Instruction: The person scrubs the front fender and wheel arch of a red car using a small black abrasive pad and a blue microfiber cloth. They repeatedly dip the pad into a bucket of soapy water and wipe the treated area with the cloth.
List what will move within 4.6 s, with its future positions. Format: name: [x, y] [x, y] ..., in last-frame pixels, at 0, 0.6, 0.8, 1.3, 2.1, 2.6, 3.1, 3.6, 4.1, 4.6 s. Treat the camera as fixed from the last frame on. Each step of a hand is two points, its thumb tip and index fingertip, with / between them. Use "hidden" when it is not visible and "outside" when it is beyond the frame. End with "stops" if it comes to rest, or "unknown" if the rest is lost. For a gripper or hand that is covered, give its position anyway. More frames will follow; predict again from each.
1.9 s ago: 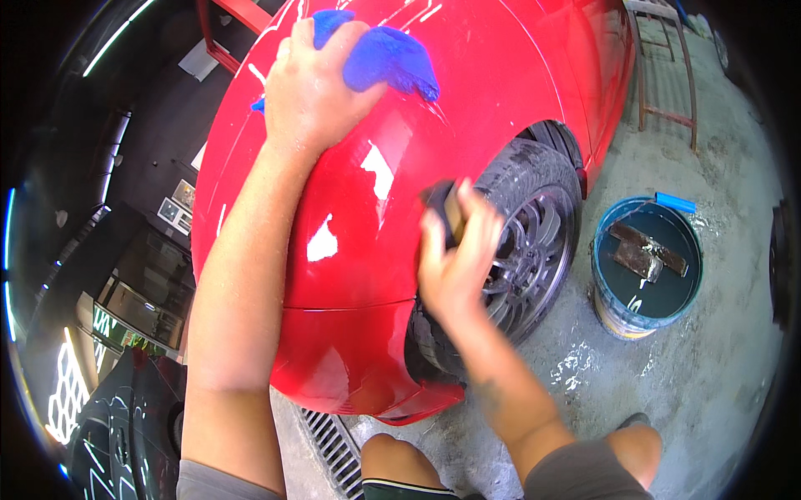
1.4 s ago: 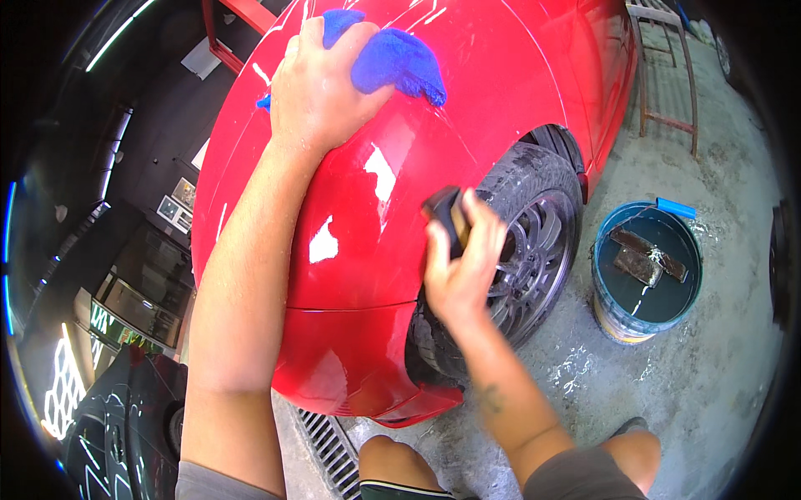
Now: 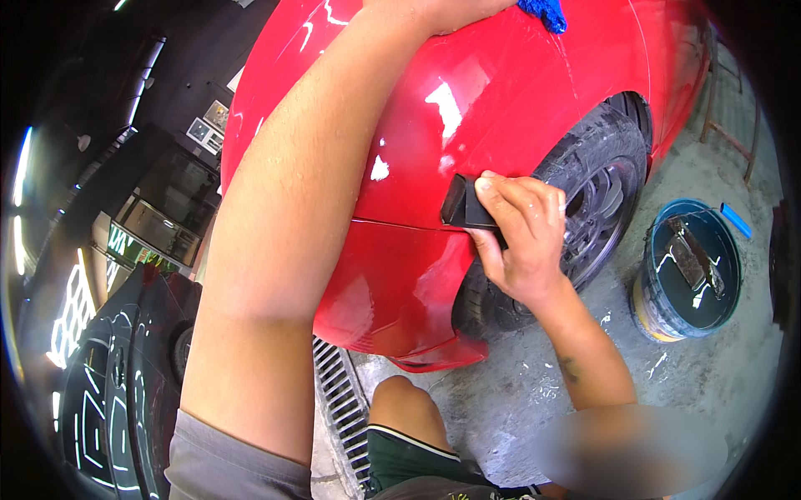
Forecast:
blue microfiber cloth: [541, 11] [532, 4] outside outside outside outside outside outside stops
small black abrasive pad: [471, 205] [445, 221] [478, 222] [529, 124] [596, 72] [619, 74] [599, 92] [573, 115] [568, 107] [616, 66]
right hand: [484, 230]/[490, 189] [469, 242]/[467, 200] [473, 240]/[477, 199] [508, 153]/[537, 108] [576, 79]/[606, 65] [600, 74]/[628, 71] [583, 88]/[613, 86] [567, 105]/[601, 100] [569, 98]/[605, 86] [597, 64]/[627, 55]

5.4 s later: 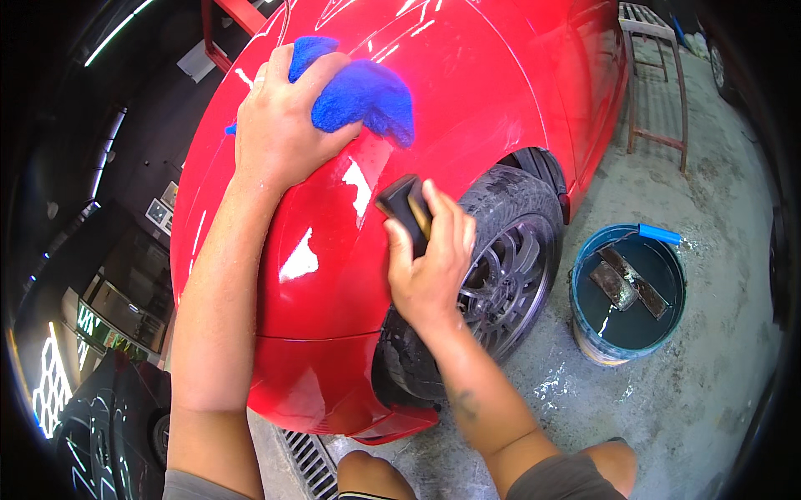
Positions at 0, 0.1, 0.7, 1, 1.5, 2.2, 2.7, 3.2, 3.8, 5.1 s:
blue microfiber cloth: [355, 92] [353, 95] [360, 97] [367, 88] [368, 100] [366, 92] [226, 164] [243, 179] [234, 163] [236, 158]
small black abrasive pad: [408, 211] [465, 158] [453, 191] [387, 306] [430, 225] [354, 301] [491, 161] [702, 464] [636, 296] hidden
left hand: [351, 113]/[350, 56] [352, 114]/[348, 57] [351, 118]/[344, 59] [359, 113]/[353, 54] [359, 115]/[350, 55] [359, 113]/[349, 61] [235, 179]/[215, 146] [229, 181]/[206, 159] [241, 186]/[210, 138] [250, 177]/[217, 141]
right hand: [409, 206]/[449, 169] [448, 164]/[483, 137] [432, 202]/[467, 173] [386, 301]/[412, 266] [415, 238]/[443, 203] [358, 297]/[377, 259] [488, 167]/[517, 136] [697, 456]/[715, 445] [640, 301]/[649, 277] [628, 297]/[633, 288]

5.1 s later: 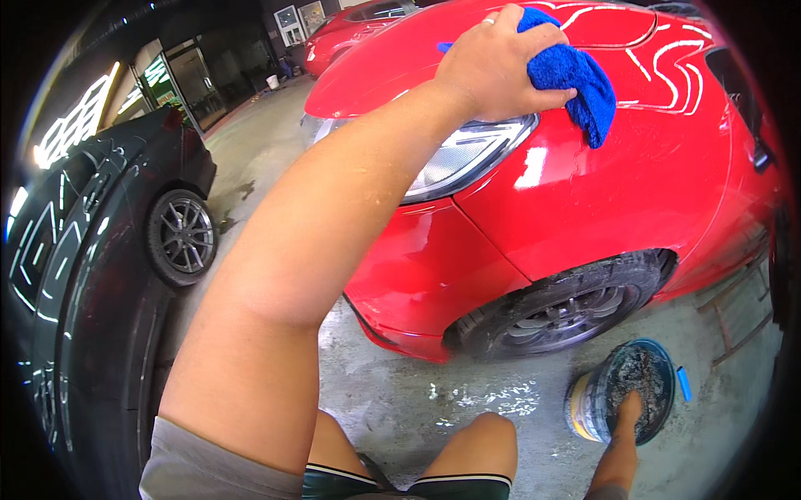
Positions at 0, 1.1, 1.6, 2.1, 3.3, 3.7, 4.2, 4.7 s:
blue microfiber cloth: [569, 77] [539, 90] [535, 82] [540, 86] [553, 104] [555, 104] [556, 107] [562, 117]
small black abrasive pad: hidden [623, 366] [536, 239] [526, 223] [519, 206] [529, 243] [507, 211] [536, 248]
left hand: [567, 102]/[564, 48] [523, 113]/[524, 48] [526, 107]/[518, 40] [529, 101]/[520, 37] [530, 98]/[524, 37] [530, 102]/[522, 43] stops
right hand: [616, 396]/[622, 394] [627, 374]/[639, 352] [524, 278]/[512, 242] [505, 269]/[498, 222] [500, 257]/[498, 210] [508, 278]/[500, 236] [495, 258]/[483, 214] [517, 279]/[508, 242]

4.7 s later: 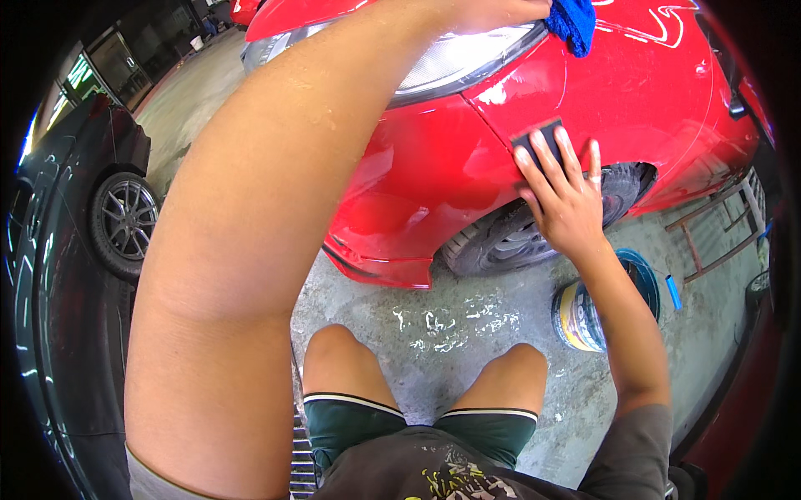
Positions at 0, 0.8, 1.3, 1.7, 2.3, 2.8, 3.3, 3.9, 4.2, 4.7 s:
blue microfiber cloth: [569, 20] [568, 23] [573, 24] [566, 13] [573, 22] [568, 26] [573, 34] [570, 38] [558, 8] outside
small black abrasive pad: [539, 149] [533, 116] [499, 82] [531, 132] [505, 89] [540, 139] [509, 103] [537, 146] [534, 140] [517, 115]
left hand: [540, 3]/outside outside [538, 3]/outside outside [538, 6]/outside [532, 1]/outside [535, 3]/outside outside outside outside
right hand: [519, 183]/[510, 142] [514, 160]/[508, 113] [492, 153]/[480, 101] [512, 174]/[502, 128] [499, 154]/[490, 103] [517, 180]/[509, 132] [498, 157]/[486, 111] [515, 179]/[505, 137] [508, 180]/[502, 133] [477, 148]/[500, 93]

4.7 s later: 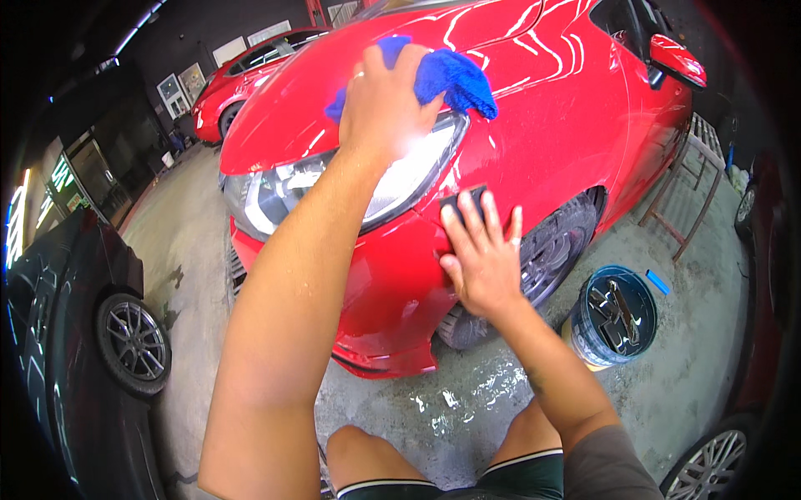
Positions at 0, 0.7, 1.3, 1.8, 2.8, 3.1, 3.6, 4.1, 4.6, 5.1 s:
blue microfiber cloth: [441, 79] [436, 76] [441, 78] [437, 79] [450, 72] [440, 69] [448, 74] [442, 47] [431, 53] [431, 53]
small black abrasive pad: [466, 210] [470, 195] [502, 121] [475, 179] [502, 110] [478, 162] [522, 117] [594, 418] hidden hidden
left hand: [437, 90]/[418, 52] [436, 90]/[412, 53] [434, 94]/[413, 53] [434, 94]/[412, 58] [455, 89]/[424, 59] [449, 87]/[420, 54] [451, 92]/[421, 59] [462, 68]/[405, 15] unknown
right hand: [442, 247]/[448, 197] [440, 229]/[457, 181] [467, 167]/[480, 123] [448, 214]/[459, 169] [475, 141]/[487, 104] [455, 209]/[458, 163] [533, 145]/[532, 115] [605, 414]/[601, 411] [755, 363]/[755, 337] unknown

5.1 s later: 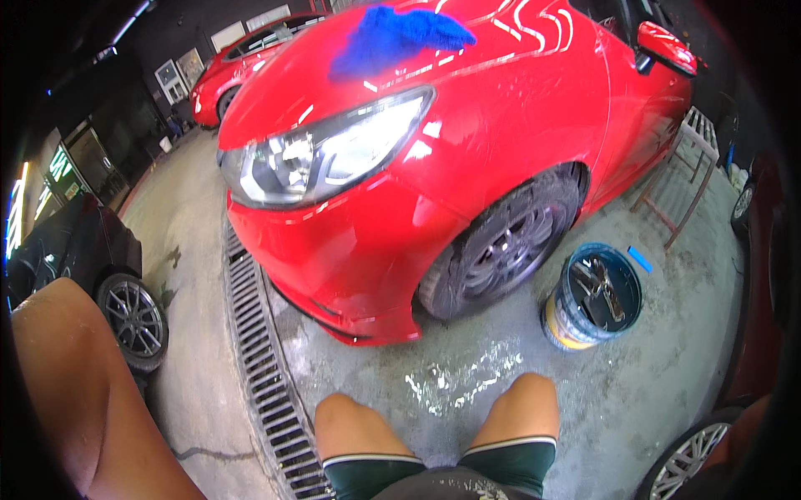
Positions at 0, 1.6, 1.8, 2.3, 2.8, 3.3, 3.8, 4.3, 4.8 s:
blue microfiber cloth: [398, 40] [398, 40] [398, 40] [421, 32] [509, 46] [510, 32] [497, 37] [487, 37] [538, 75]
small black abrasive pad: hidden hidden hidden [610, 474] [668, 305] hidden hidden hidden [709, 327]
blue bucket of water: [593, 296] [593, 296] [593, 296] [593, 296] [593, 296] [591, 302] [604, 304] [654, 303] [671, 303]
left hand: [460, 437]/[542, 357] outside/[692, 484] unknown

